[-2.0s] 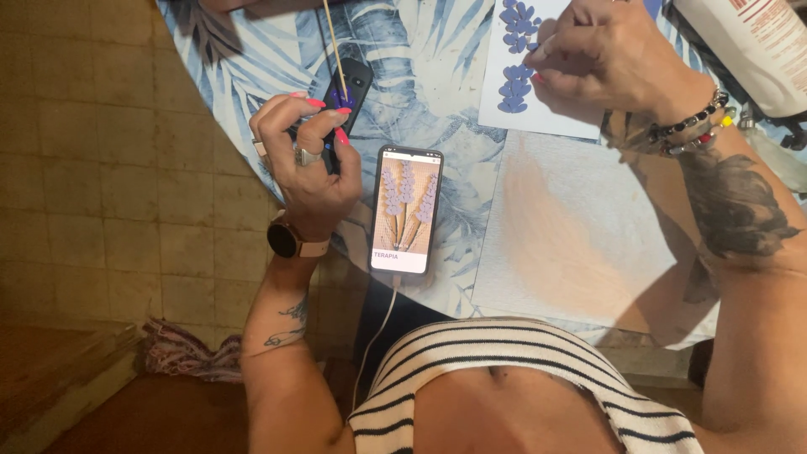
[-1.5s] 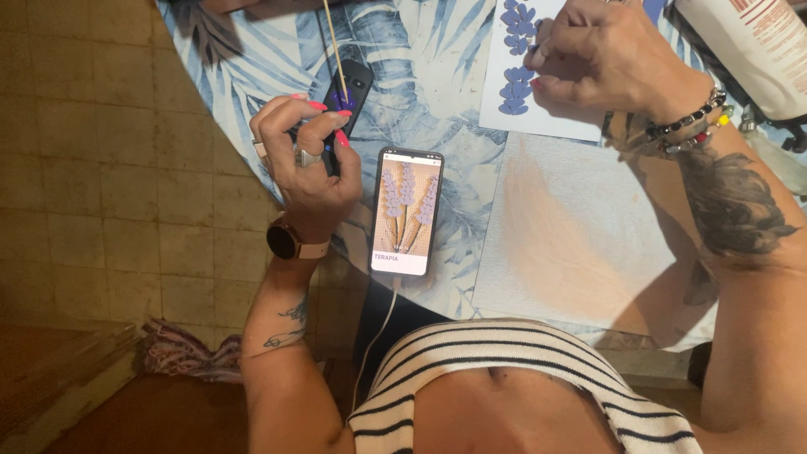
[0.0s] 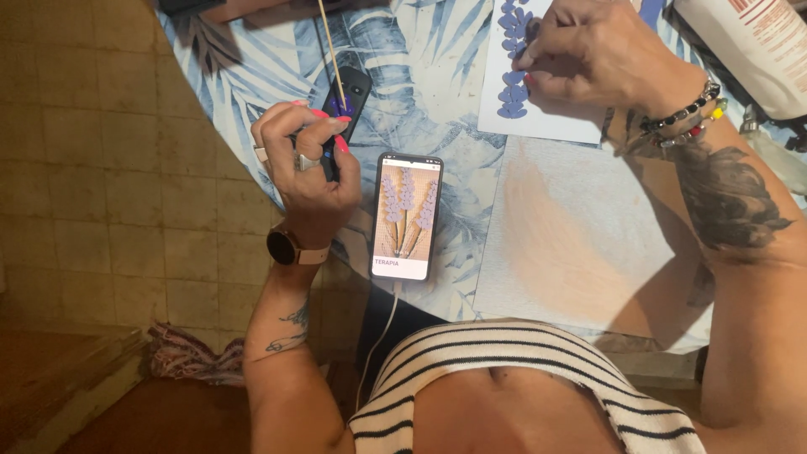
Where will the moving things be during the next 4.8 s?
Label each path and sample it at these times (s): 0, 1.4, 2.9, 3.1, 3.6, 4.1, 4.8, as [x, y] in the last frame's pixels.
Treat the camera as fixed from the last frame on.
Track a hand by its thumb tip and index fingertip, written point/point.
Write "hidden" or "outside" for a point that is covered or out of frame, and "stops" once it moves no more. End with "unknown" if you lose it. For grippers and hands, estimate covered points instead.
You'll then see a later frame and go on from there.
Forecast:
right hand: [531, 76]/[521, 62] [557, 67]/[556, 53] [559, 80]/[547, 69] [568, 72]/[565, 62] [537, 88]/[532, 80] [548, 82]/[540, 67] [534, 91]/[527, 78]

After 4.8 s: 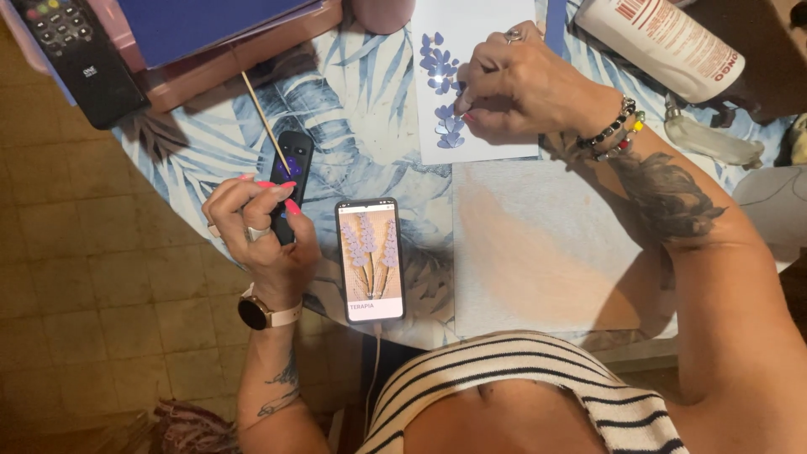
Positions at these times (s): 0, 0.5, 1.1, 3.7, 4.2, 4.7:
left hand: [279, 210]/[287, 190] [279, 210]/[286, 190] [275, 213]/[285, 193] [420, 155]/[432, 124] [411, 182]/[416, 162] [421, 200]/[426, 179]
right hand: [469, 120]/[461, 110] [465, 121]/[463, 107] [537, 65]/[545, 70] [701, 67]/[710, 90] unknown

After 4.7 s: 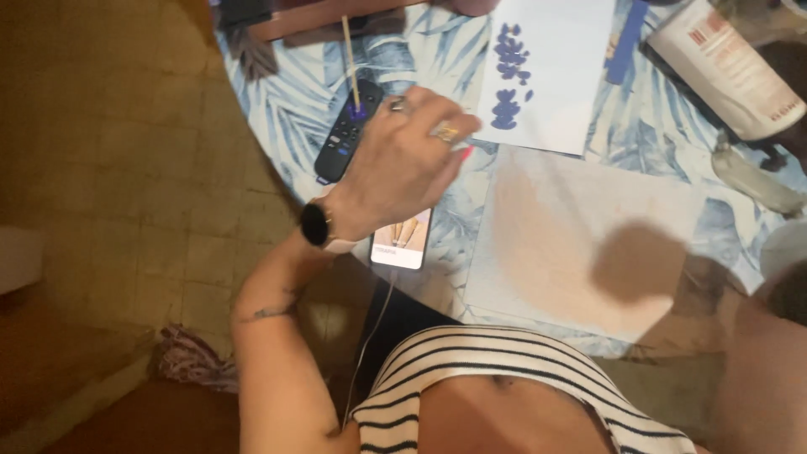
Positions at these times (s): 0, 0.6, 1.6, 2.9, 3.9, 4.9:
thin wooden skewer: [349, 53] [348, 52] [349, 156] [638, 72] stops
left hand: [461, 153]/[470, 132] [357, 91]/[316, 95] [345, 256]/[317, 292] [435, 69]/[442, 36] stops
right hand: [751, 12]/[759, 33] outside unknown

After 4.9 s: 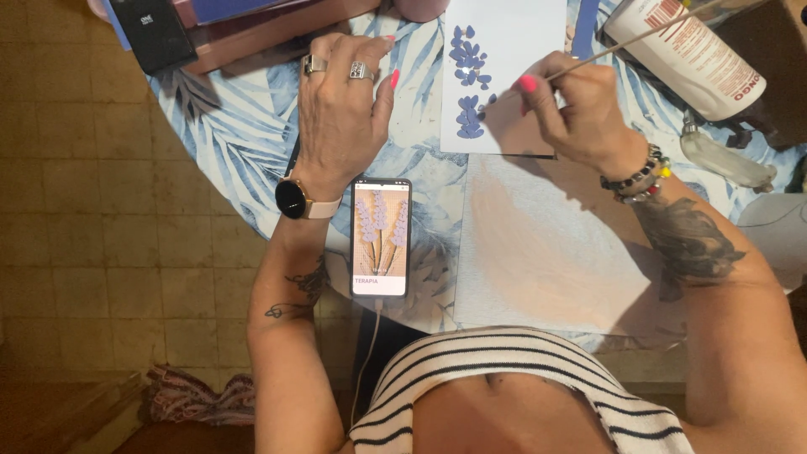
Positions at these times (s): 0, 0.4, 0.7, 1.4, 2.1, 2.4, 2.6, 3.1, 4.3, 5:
thin wooden skewer: [608, 52] [592, 36] [542, 67] [489, 102] stops
small purple paper petal: [492, 100] [492, 100] [483, 103] [479, 102] [480, 101] [530, 132] [594, 193] hidden [558, 314] [560, 304]
left hand: [386, 74]/[388, 38] [384, 74]/[386, 43] [384, 74]/[385, 41] [385, 75]/[384, 43] [383, 73]/[382, 42] [424, 83]/[426, 42] [543, 151]/[536, 129] [613, 349]/[579, 351] [549, 318]/[559, 306] [548, 314]/[563, 308]
right hand: [529, 80]/[525, 99] [585, 72]/[608, 65] [498, 106]/[490, 95] [487, 109]/[483, 98] [491, 104]/[488, 94] [536, 133]/[538, 122] [592, 185]/[601, 180] [604, 298]/[604, 300] [553, 292]/[551, 281] [560, 280]/[545, 279]

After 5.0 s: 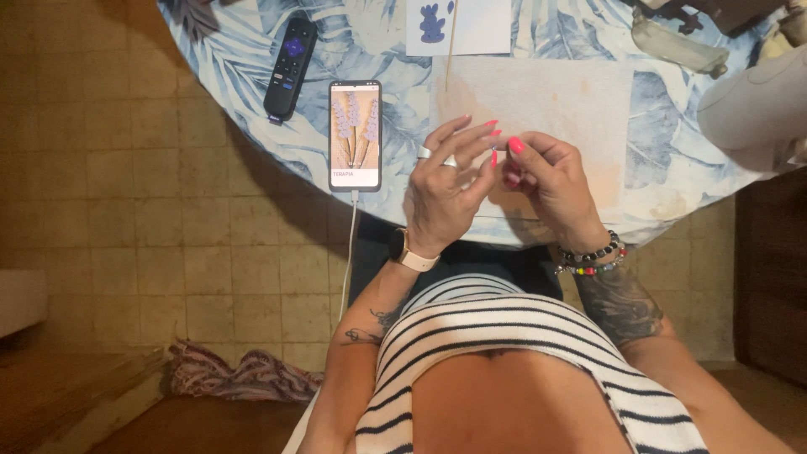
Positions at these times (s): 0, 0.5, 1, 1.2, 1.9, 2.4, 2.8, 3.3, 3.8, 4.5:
small purple paper petal: [502, 144] [496, 149] [494, 154] [494, 155] hidden hidden hidden [472, 179] [470, 182] hidden
left hand: [493, 155]/[501, 139] [494, 160]/[497, 138] [492, 163]/[495, 149] [491, 175]/[490, 157] [482, 251]/[481, 207] [481, 252]/[483, 207] [484, 227]/[479, 191] [465, 191]/[470, 172] [464, 193]/[466, 178] [455, 224]/[456, 218]
right hand: [512, 143]/[502, 151] [500, 143]/[490, 162] [499, 148]/[489, 171] [498, 148]/[497, 168] [474, 194]/[482, 189] [446, 168]/[453, 167] [547, 146]/[554, 149] [475, 176]/[476, 190] [475, 175]/[477, 199] [436, 160]/[449, 160]

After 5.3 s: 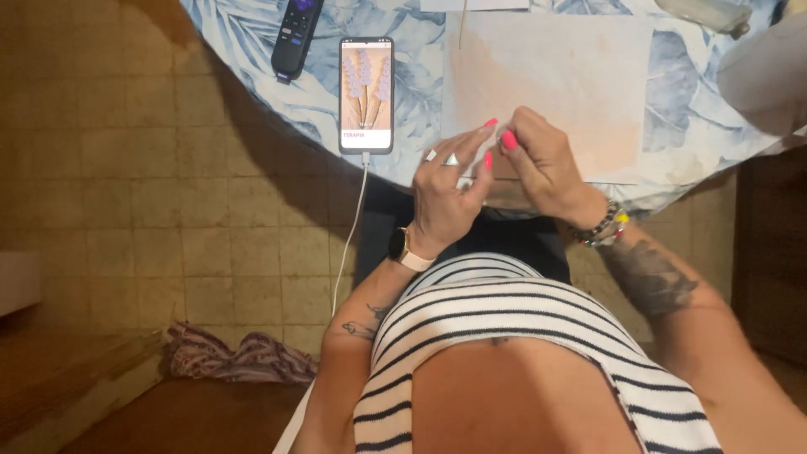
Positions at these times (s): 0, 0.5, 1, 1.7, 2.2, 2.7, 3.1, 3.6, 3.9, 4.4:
small purple paper petal: hidden [490, 148] [489, 151] hidden hidden hidden hidden [498, 119] [494, 126] [485, 142]
left hand: [487, 160]/[490, 130] [487, 157]/[490, 140] [483, 158]/[486, 142] [487, 182]/[482, 168] [492, 203]/[480, 174] [492, 208]/[484, 171] [483, 194]/[476, 163] [499, 148]/[496, 112] [490, 142]/[493, 111] [486, 165]/[485, 131]
right hand: [506, 143]/[503, 154] [494, 139]/[492, 159] [491, 139]/[490, 163] [479, 127]/[489, 128] [486, 158]/[497, 157] [488, 153]/[493, 146] [468, 96]/[474, 96] [510, 115]/[493, 134] [508, 118]/[490, 134] [492, 131]/[486, 151]

